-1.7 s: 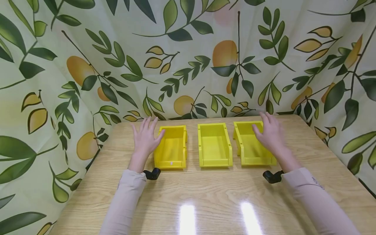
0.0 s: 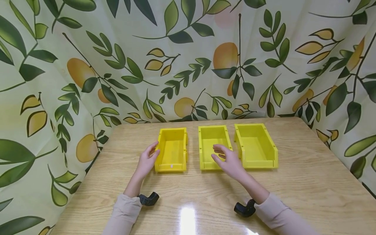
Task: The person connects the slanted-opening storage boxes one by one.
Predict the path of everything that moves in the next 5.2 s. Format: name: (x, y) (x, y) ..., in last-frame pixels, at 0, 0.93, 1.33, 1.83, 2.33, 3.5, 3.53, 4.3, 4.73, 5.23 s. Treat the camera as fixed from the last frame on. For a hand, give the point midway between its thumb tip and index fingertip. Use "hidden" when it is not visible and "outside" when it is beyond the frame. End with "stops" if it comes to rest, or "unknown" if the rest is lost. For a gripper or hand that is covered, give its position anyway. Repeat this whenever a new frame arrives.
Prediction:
lemon-yellow storage box: (215, 148) (215, 148) (215, 147) (217, 147) (216, 145) (213, 142) stops
left hand: (159, 147) (161, 149) (162, 149) (163, 149) (164, 149) (167, 149) stops
right hand: (215, 152) (202, 153) (201, 153) (204, 150) (204, 149) (201, 145) (201, 144) (200, 144) (199, 143) (196, 144)

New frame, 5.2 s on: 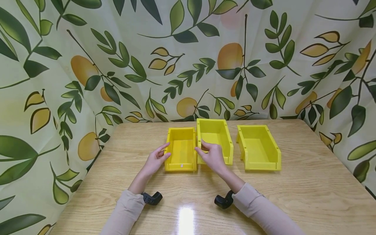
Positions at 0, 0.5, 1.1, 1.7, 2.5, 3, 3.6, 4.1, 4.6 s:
right hand: (199, 145) (198, 146) (194, 140) (186, 133) unknown

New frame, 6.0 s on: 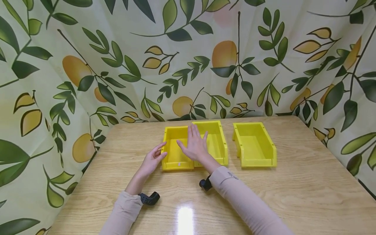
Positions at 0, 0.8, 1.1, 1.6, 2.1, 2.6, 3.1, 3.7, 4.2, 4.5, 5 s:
right hand: (184, 134) (180, 137) (179, 138) (179, 141) (179, 142) (181, 138) (185, 139) (192, 142) (199, 142) (205, 141) (212, 142)

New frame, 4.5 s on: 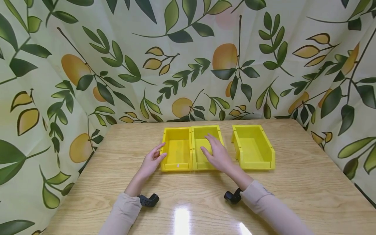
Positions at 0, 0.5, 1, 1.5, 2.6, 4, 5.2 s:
lemon-yellow storage box: (253, 147) (253, 147) (253, 147) (253, 147) (253, 147) (252, 143) (244, 139)
right hand: (205, 142) (212, 144) (223, 145) (234, 145) (243, 151) (247, 145) (238, 142)

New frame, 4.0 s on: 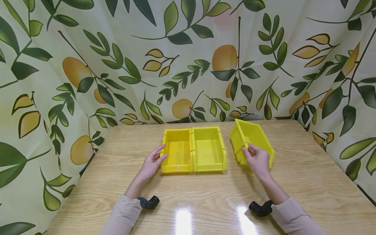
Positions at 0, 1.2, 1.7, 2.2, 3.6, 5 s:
lemon-yellow storage box: (252, 144) (244, 140) stops
right hand: (247, 146) (238, 143) (236, 143) (235, 143) (232, 141) (232, 141)

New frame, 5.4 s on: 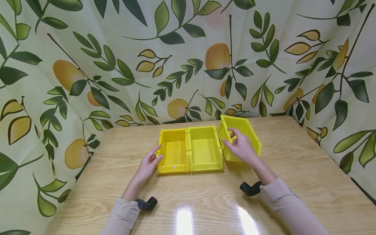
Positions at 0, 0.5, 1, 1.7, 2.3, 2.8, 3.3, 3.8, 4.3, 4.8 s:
right hand: (228, 135) (224, 128) (222, 122) (214, 122) (214, 126) (210, 127) unknown

